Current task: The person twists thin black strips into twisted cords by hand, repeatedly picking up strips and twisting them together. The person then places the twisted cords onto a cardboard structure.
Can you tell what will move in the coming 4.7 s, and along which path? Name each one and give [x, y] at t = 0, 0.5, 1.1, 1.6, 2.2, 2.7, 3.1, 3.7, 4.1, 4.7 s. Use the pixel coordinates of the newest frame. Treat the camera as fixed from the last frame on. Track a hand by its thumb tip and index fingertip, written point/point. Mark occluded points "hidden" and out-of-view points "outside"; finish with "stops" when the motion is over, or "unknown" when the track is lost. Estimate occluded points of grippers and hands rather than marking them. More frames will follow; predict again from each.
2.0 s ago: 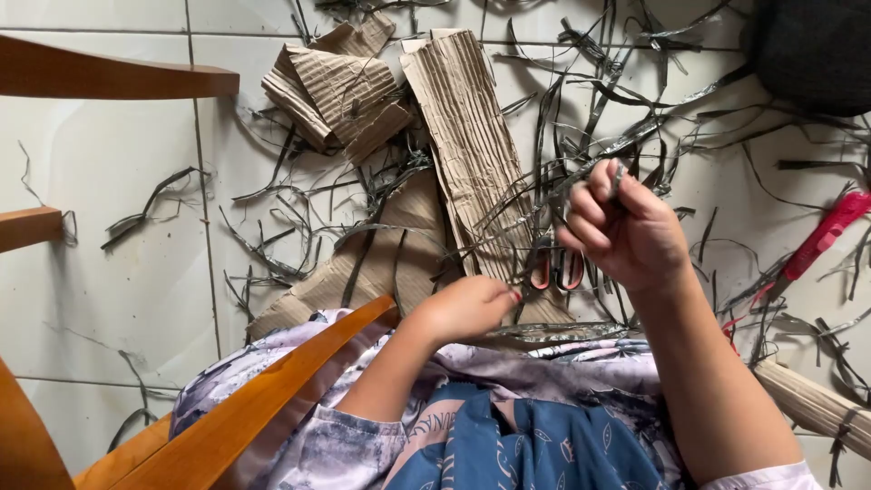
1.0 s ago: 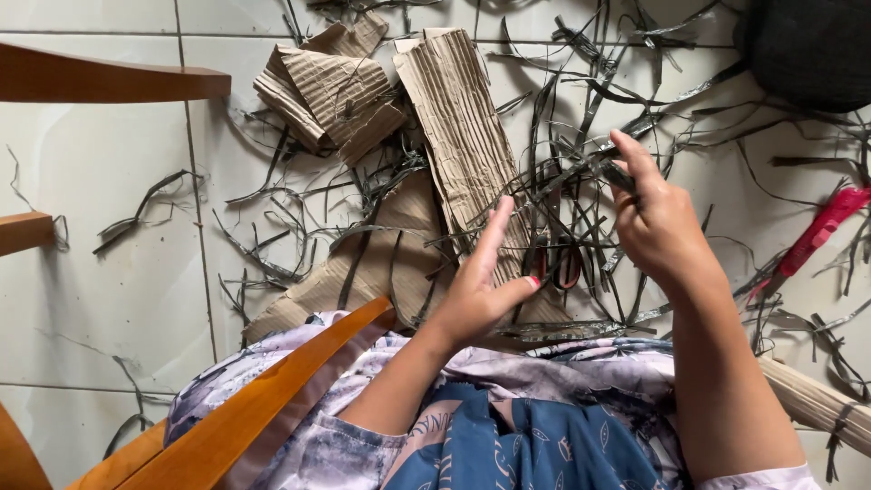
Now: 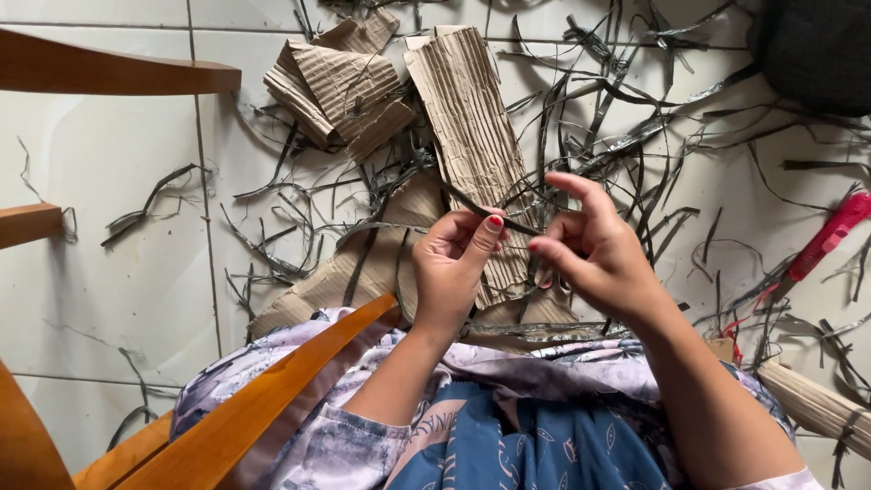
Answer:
thin black plastic strip: [506, 223] [514, 223] [518, 241] [520, 241] [531, 240] stops
left hand: [497, 226]/[502, 219] [525, 237]/[524, 239] [512, 227]/[503, 212] [517, 226]/[512, 224] [521, 229]/[526, 208] [528, 238]/[526, 232] [528, 239]/[527, 235] [525, 238]/[517, 224] [525, 241]/[506, 228] [529, 244]/[509, 229]
right hand: [537, 248]/[545, 181] [539, 237]/[539, 239] [526, 260]/[527, 258] [522, 261]/[518, 238] [535, 239]/[532, 235] [532, 245]/[538, 238] [532, 252]/[537, 241] [534, 254]/[543, 232] [526, 258]/[531, 228] [533, 255]/[544, 245]

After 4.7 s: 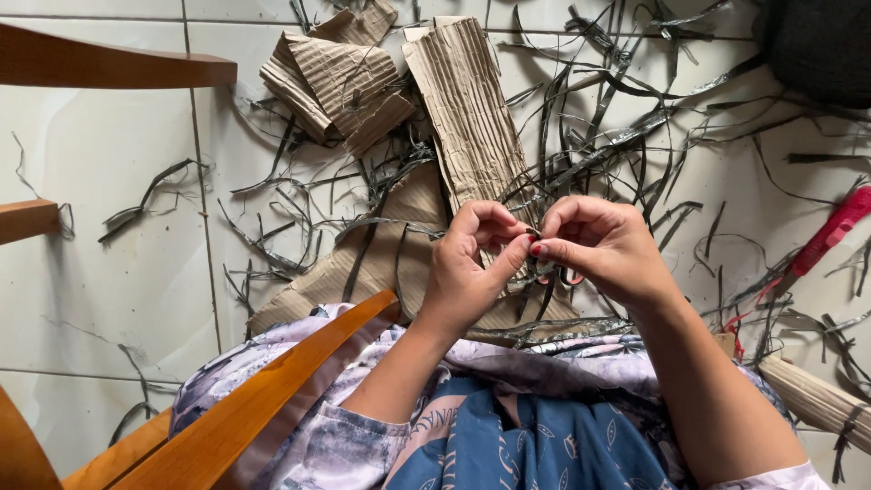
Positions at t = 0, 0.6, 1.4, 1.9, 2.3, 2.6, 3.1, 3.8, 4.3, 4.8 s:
thin black plastic strip: [532, 242] [532, 241] [532, 239] [534, 244] [531, 245] [531, 245] [534, 239] [518, 252] [548, 250] [510, 247]
left hand: [528, 240]/[508, 224] [525, 235]/[504, 213] [529, 240]/[510, 215] [535, 241]/[529, 230] [532, 240]/[527, 239] [528, 237]/[527, 235] [517, 225]/[521, 228] [485, 214]/[490, 214] [519, 267]/[529, 271] [446, 209]/[443, 233]
right hand: [533, 251]/[543, 241] [538, 240]/[552, 232] [538, 243]/[535, 228] [536, 242]/[535, 232] [535, 243]/[531, 237] [537, 245]/[530, 241] [547, 231]/[544, 231] [554, 260]/[554, 252] [619, 190]/[601, 206] [580, 235]/[578, 229]

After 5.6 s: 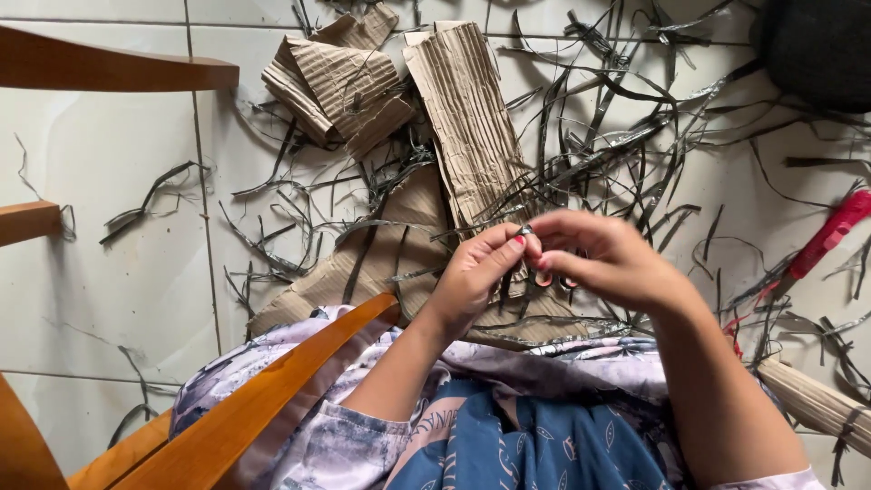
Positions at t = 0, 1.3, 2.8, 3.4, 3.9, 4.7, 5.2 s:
thin black plastic strip: [524, 238] [501, 250] [515, 251] [497, 252] hidden hidden hidden
wide black plastic strip: [381, 223] [381, 223] [381, 223] [381, 223] [401, 220] [487, 148] [579, 199]
left hand: [527, 240]/[542, 254] [470, 244]/[415, 208] [535, 244]/[533, 226] [468, 209]/[464, 181] [515, 261]/[488, 215] [497, 216]/[489, 188] [532, 245]/[529, 240]
right hand: [537, 267]/[517, 235] [529, 264]/[525, 238] [509, 267]/[522, 294] [604, 186]/[641, 136] [523, 277]/[490, 239] [517, 244]/[513, 210] [550, 214]/[547, 220]

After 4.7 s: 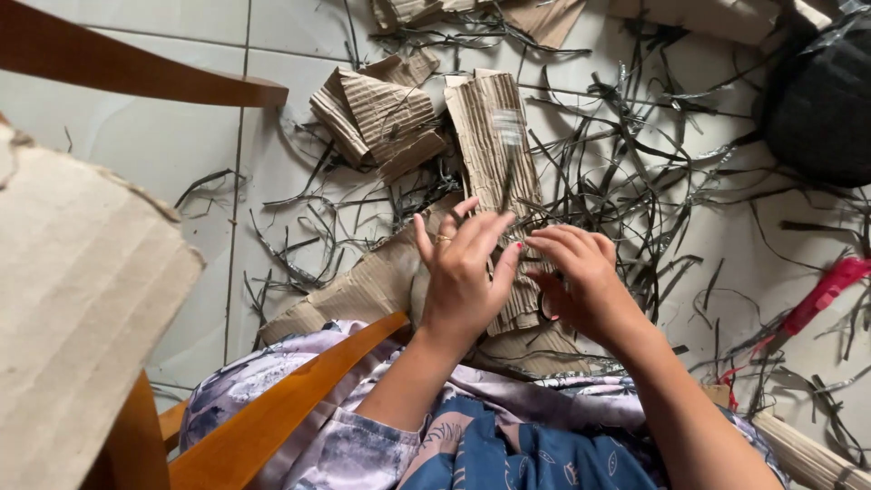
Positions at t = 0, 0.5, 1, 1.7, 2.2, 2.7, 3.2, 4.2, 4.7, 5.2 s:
wide black plastic strip: [509, 184] [600, 237] [543, 292] [552, 278] [553, 284] [551, 278] [553, 277] [553, 275] [554, 270] [562, 271]
left hand: [517, 247]/[512, 220] [550, 276]/[547, 272] [556, 266]/[546, 233] [535, 267]/[530, 211] [536, 274]/[540, 228] [552, 273]/[545, 262] [551, 275]/[544, 265] [547, 268]/[540, 263] [551, 268]/[543, 266] [559, 286]/[550, 262]
right hand: [531, 276]/[530, 243] [568, 250]/[564, 255] [531, 335]/[526, 332] [554, 271]/[556, 256] [554, 273]/[556, 270] [558, 273]/[559, 267] [556, 274]/[556, 267] [552, 272]/[558, 271] [555, 271]/[560, 274] [557, 270]/[569, 272]

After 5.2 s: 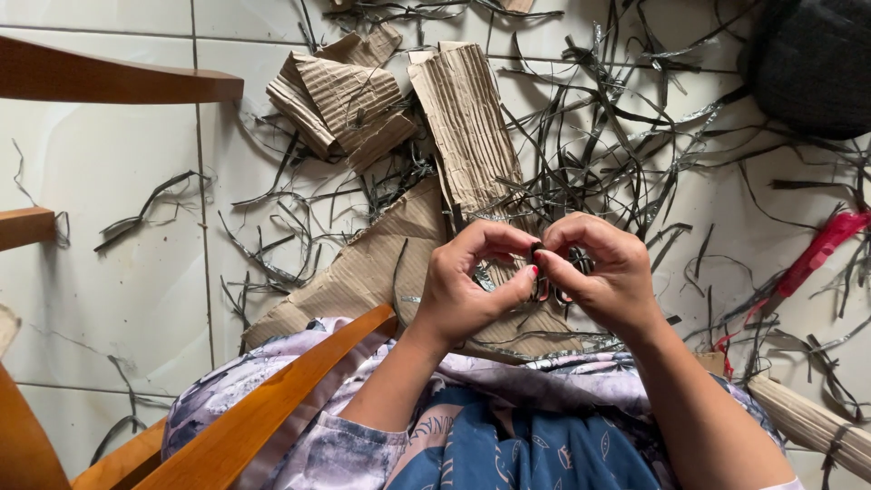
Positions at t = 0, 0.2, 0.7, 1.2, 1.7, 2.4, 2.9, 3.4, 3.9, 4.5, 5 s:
wide black plastic strip: [536, 256] [538, 253] [541, 253] [539, 252] [530, 255] [529, 262] [524, 258] [497, 251] [564, 281] [462, 244] [532, 254]
left hand: [537, 270]/[526, 246] [538, 264]/[524, 228] [545, 275]/[528, 223] [535, 262]/[520, 213] [518, 253]/[509, 211] [529, 253]/[526, 246] [518, 243]/[516, 242] [452, 206]/[463, 210] [538, 300]/[544, 309] [462, 259]/[476, 256] [547, 290]/[550, 290]
right hand: [537, 252]/[549, 254] [537, 250]/[550, 252] [544, 246]/[556, 248] [547, 246]/[557, 249] [541, 256]/[547, 225] [535, 262]/[537, 247] [540, 261]/[539, 258] [531, 275]/[532, 267] [628, 176]/[599, 188] [572, 233]/[568, 229] [669, 165]/[678, 140]

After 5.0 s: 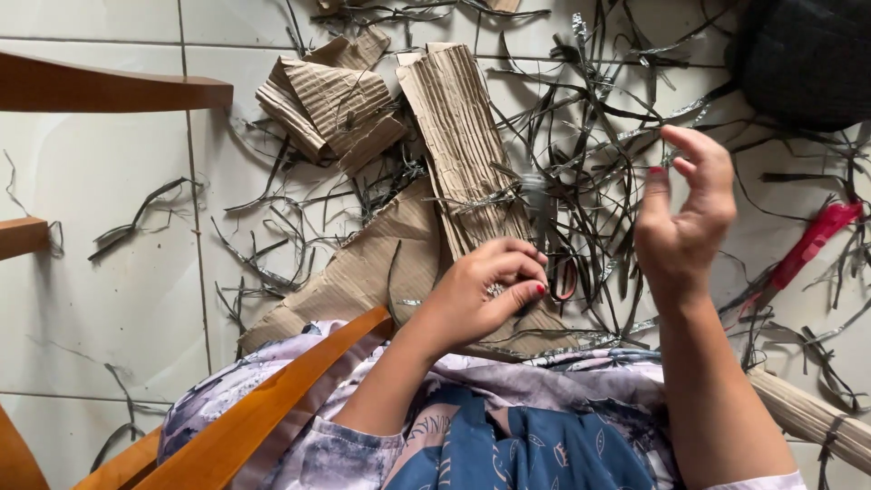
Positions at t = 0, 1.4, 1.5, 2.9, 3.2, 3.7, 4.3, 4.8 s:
wide black plastic strip: [524, 252] [511, 237] [511, 238] [491, 254] [536, 285] [423, 259] [531, 269] [524, 261]
left hand: [540, 287]/[543, 287] [527, 251]/[516, 247] [525, 249]/[518, 245] [464, 211]/[470, 218] [516, 327]/[526, 337] [429, 238]/[443, 248] [531, 264]/[525, 260] [526, 251]/[511, 243]
right hand: [658, 160]/[666, 134] [527, 259]/[528, 241] [527, 260]/[528, 244] [549, 241]/[547, 234] [612, 184]/[579, 207] [560, 247]/[561, 244] [553, 219]/[556, 183] [533, 263]/[524, 246]

